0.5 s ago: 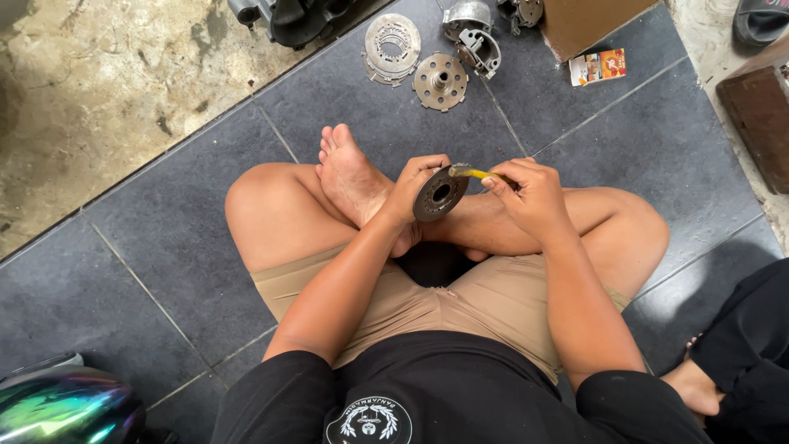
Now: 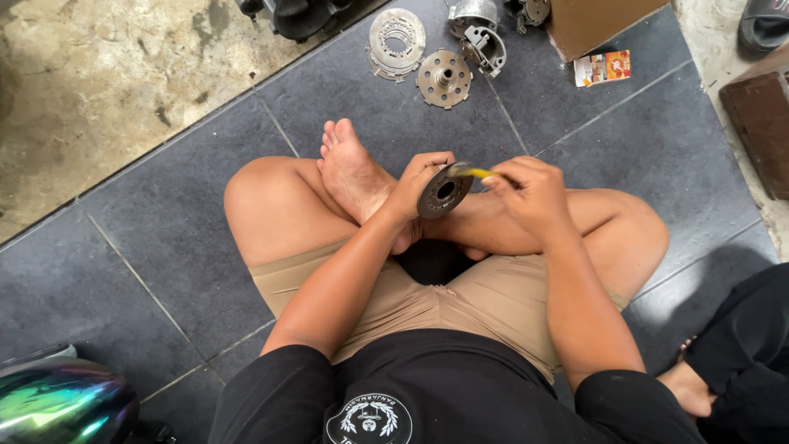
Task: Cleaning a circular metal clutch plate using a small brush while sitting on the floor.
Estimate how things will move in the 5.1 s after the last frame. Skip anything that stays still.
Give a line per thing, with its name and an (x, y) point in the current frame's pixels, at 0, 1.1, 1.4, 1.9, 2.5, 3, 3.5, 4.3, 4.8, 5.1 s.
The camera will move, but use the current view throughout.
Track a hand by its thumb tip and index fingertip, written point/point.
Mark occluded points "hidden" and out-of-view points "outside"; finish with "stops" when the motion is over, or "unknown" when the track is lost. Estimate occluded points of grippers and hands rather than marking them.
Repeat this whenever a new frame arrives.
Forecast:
round metal clutch plate: (445, 190) (448, 188) (448, 189) (445, 185) (445, 178) (442, 180) (446, 173) (437, 171) (437, 172) (442, 175)
small yellow-handled brush: (482, 174) (453, 200) (455, 193) (449, 200) (454, 185) (459, 172) (466, 161) (454, 173) (449, 172) (453, 179)
left hand: (448, 169)/(447, 186) (453, 169)/(451, 186) (452, 167)/(452, 185) (445, 164)/(447, 181) (449, 157)/(449, 183) (445, 157)/(448, 178) (440, 161)/(448, 163) (427, 159)/(445, 165) (427, 152)/(445, 166) (435, 158)/(448, 179)
right hand: (483, 177)/(485, 185) (457, 200)/(464, 203) (460, 196)/(465, 199) (455, 198)/(460, 201) (460, 189)/(461, 195) (467, 176)/(470, 187) (473, 172)/(470, 171) (462, 178)/(457, 170) (460, 182)/(456, 172) (457, 186)/(452, 176)

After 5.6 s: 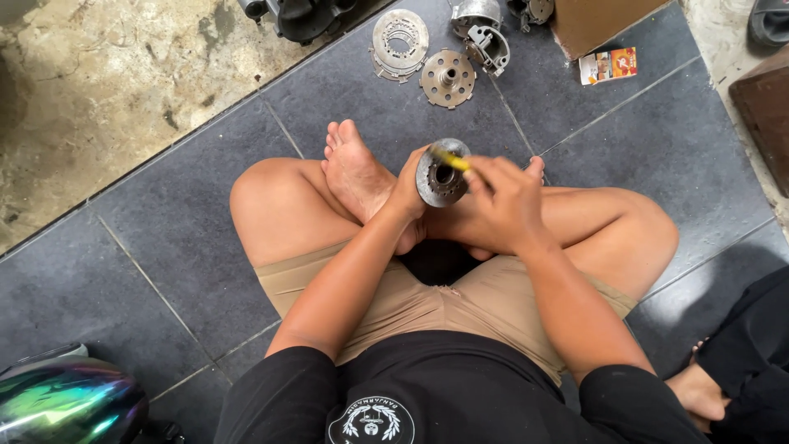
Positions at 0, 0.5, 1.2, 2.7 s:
round metal clutch plate: (444, 173) (443, 165) (427, 168) (423, 163)
small yellow-handled brush: (461, 164) (452, 162) (435, 174) (448, 162)
left hand: (434, 156)/(450, 165) (429, 152)/(448, 153) (412, 149)/(428, 134) (410, 148)/(428, 143)
right hand: (468, 173)/(463, 166) (460, 172)/(454, 161) (445, 178)/(439, 167) (460, 173)/(456, 156)

